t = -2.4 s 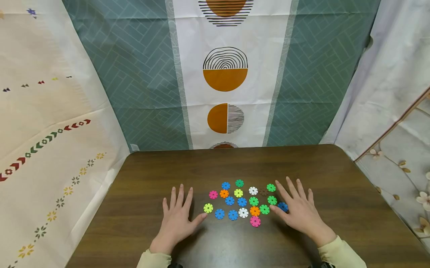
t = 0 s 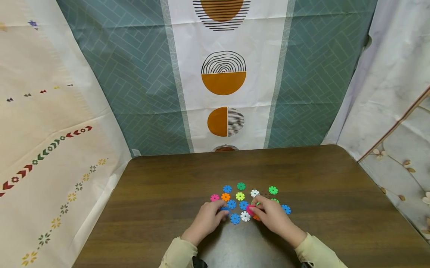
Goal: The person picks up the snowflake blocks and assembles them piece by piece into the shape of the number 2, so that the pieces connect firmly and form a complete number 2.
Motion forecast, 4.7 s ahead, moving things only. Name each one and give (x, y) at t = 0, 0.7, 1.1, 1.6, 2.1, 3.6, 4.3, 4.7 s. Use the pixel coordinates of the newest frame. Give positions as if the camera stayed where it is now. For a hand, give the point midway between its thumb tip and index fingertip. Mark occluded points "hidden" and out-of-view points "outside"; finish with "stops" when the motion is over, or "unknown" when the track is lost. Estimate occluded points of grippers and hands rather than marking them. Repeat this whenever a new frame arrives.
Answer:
blue snowflake block: (225, 210) (231, 210) (233, 212) (231, 209) (220, 210) (225, 211) (211, 203) (203, 202)
pink snowflake block: (251, 211) (240, 209) (240, 212) (237, 209) (227, 208) (233, 211) (219, 200) (210, 198)
blue snowflake block: (234, 219) (234, 219) (234, 219) (234, 219) (235, 218) (239, 208) (225, 197) (216, 194)
left hand: (226, 213) (231, 211) (231, 212) (240, 210) (227, 208) (235, 212) (220, 200) (211, 198)
right hand: (248, 211) (237, 207) (237, 208) (236, 204) (232, 217) (238, 210) (220, 220) (212, 220)

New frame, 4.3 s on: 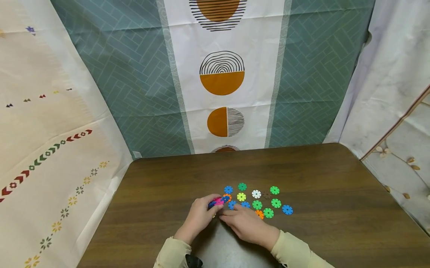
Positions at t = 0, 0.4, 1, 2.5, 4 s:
blue snowflake block: (212, 205) (204, 204) (193, 208) (218, 213) (207, 212)
pink snowflake block: (219, 202) (210, 199) (199, 203) (225, 212) (212, 209)
blue snowflake block: (225, 199) (216, 195) (205, 198) (232, 208) (220, 205)
yellow snowflake block: (214, 216) (214, 216) (212, 217) (240, 205) (247, 199)
left hand: (220, 202) (211, 199) (201, 202) (228, 212) (220, 209)
right hand: (221, 222) (212, 222) (211, 215) (237, 205) (243, 198)

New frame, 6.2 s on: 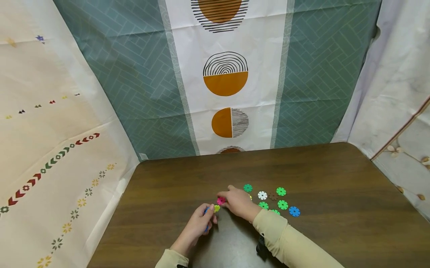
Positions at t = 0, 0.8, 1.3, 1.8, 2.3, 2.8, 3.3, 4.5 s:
blue snowflake block: (215, 227) (214, 228) (220, 230) (220, 232) (212, 233) (212, 234) (215, 233) (222, 243)
blue snowflake block: (206, 211) (214, 209) (221, 211) (223, 213) (213, 213) (214, 214) (214, 212) (222, 227)
yellow snowflake block: (216, 208) (224, 208) (231, 210) (231, 210) hidden hidden hidden hidden
pink snowflake block: (221, 201) (236, 204) (238, 209) (237, 211) (229, 209) (229, 210) (229, 206) (224, 208)
orange snowflake block: (231, 199) (231, 199) (231, 199) (231, 199) (231, 199) (233, 200) (239, 201) (235, 209)
left hand: (213, 208) (221, 208) (229, 211) (233, 211) (224, 210) (225, 211) (226, 204) (232, 207)
right hand: (218, 202) (234, 203) (236, 208) (235, 208) (231, 200) (231, 201) (239, 202) (232, 210)

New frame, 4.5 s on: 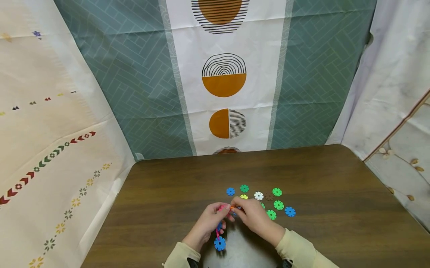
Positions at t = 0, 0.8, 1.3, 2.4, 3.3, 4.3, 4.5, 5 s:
blue snowflake block: (220, 243) (217, 243) (218, 243) (221, 243) (222, 242) (227, 243) (227, 244) (234, 249)
pink snowflake block: (218, 234) (214, 235) (214, 235) (219, 235) (219, 235) (222, 236) (222, 236) (229, 242)
blue snowflake block: hidden (235, 212) (235, 206) (238, 209) (233, 205) stops
white snowflake block: (249, 220) (249, 220) (249, 220) (249, 220) (250, 206) (243, 207) stops
right hand: (229, 210) (233, 212) (233, 205) (239, 206) (245, 210) stops

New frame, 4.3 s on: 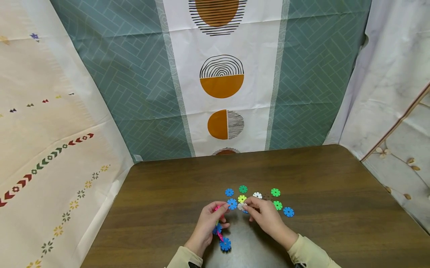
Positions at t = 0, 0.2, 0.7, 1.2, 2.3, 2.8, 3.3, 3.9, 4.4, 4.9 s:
blue snowflake block: (226, 244) (226, 245) (233, 250) (233, 253) (234, 250) (234, 250) (236, 252) (236, 254) (233, 254) (232, 254)
pink snowflake block: (220, 237) (221, 237) (227, 243) (228, 245) (227, 245) (227, 246) (229, 247) (229, 250) (225, 250) (224, 250)
blue snowflake block: (217, 229) (218, 229) (222, 235) (223, 238) (220, 240) (220, 240) (222, 242) (222, 244) (218, 245) (217, 245)
pink snowflake block: (216, 208) (217, 209) (221, 211) hidden (221, 224) (221, 224) (224, 226) hidden hidden (217, 230)
blue snowflake block: (232, 204) (233, 204) (234, 206) (237, 210) (223, 208) (223, 208) (226, 208) (226, 210) (221, 211) (221, 212)
white snowflake block: (242, 207) (243, 206) (243, 208) (243, 209) (232, 207) (233, 207) (235, 209) (235, 211) (231, 211) (231, 212)
right hand: (241, 209) (241, 209) (242, 210) (242, 211) (245, 211) (242, 207) (239, 207) (238, 209) (239, 203) (238, 200)

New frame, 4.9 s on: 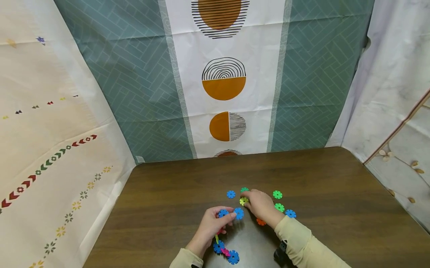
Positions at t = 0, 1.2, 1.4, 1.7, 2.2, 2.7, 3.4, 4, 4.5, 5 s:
yellow snowflake block: (244, 201) (249, 208) (248, 209) (247, 209) (245, 212) (244, 212) (244, 208) (243, 211) (242, 210) (238, 212)
right hand: (240, 202) (248, 210) (247, 211) (246, 212) (244, 214) (243, 213) (244, 210) (242, 212) (241, 213) (239, 208)

